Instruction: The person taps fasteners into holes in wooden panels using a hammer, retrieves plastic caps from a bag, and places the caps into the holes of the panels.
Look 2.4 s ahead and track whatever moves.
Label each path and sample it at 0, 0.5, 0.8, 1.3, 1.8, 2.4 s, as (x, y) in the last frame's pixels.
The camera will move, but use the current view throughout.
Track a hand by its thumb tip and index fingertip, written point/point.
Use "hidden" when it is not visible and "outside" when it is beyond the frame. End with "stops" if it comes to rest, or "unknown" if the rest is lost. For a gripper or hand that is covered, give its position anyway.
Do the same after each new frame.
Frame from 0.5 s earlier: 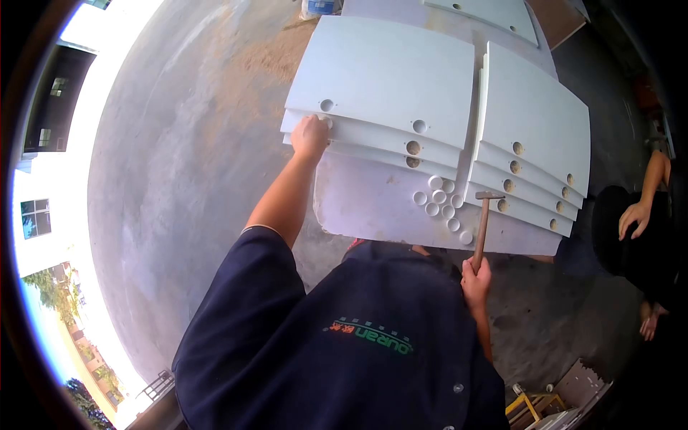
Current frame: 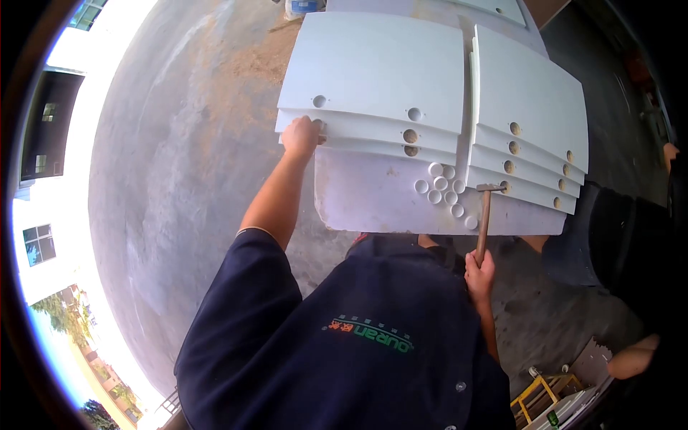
wooden-handled hammer: (484, 224) (478, 227) (488, 236) (522, 245) (531, 249) (527, 251)
white plastic cap: (435, 170) (435, 170) (435, 170) (435, 170) (434, 160) (413, 137)
left hand: (317, 124)/(309, 130) (318, 128)/(304, 129) (321, 127)/(307, 135) (444, 169)/(424, 171) (441, 160)/(427, 159) (421, 147)/(415, 142)
right hand: (467, 255)/(471, 259) (461, 257)/(464, 261) (470, 265)/(473, 269) (506, 271)/(508, 275) (517, 275)/(518, 278) (512, 277)/(513, 280)

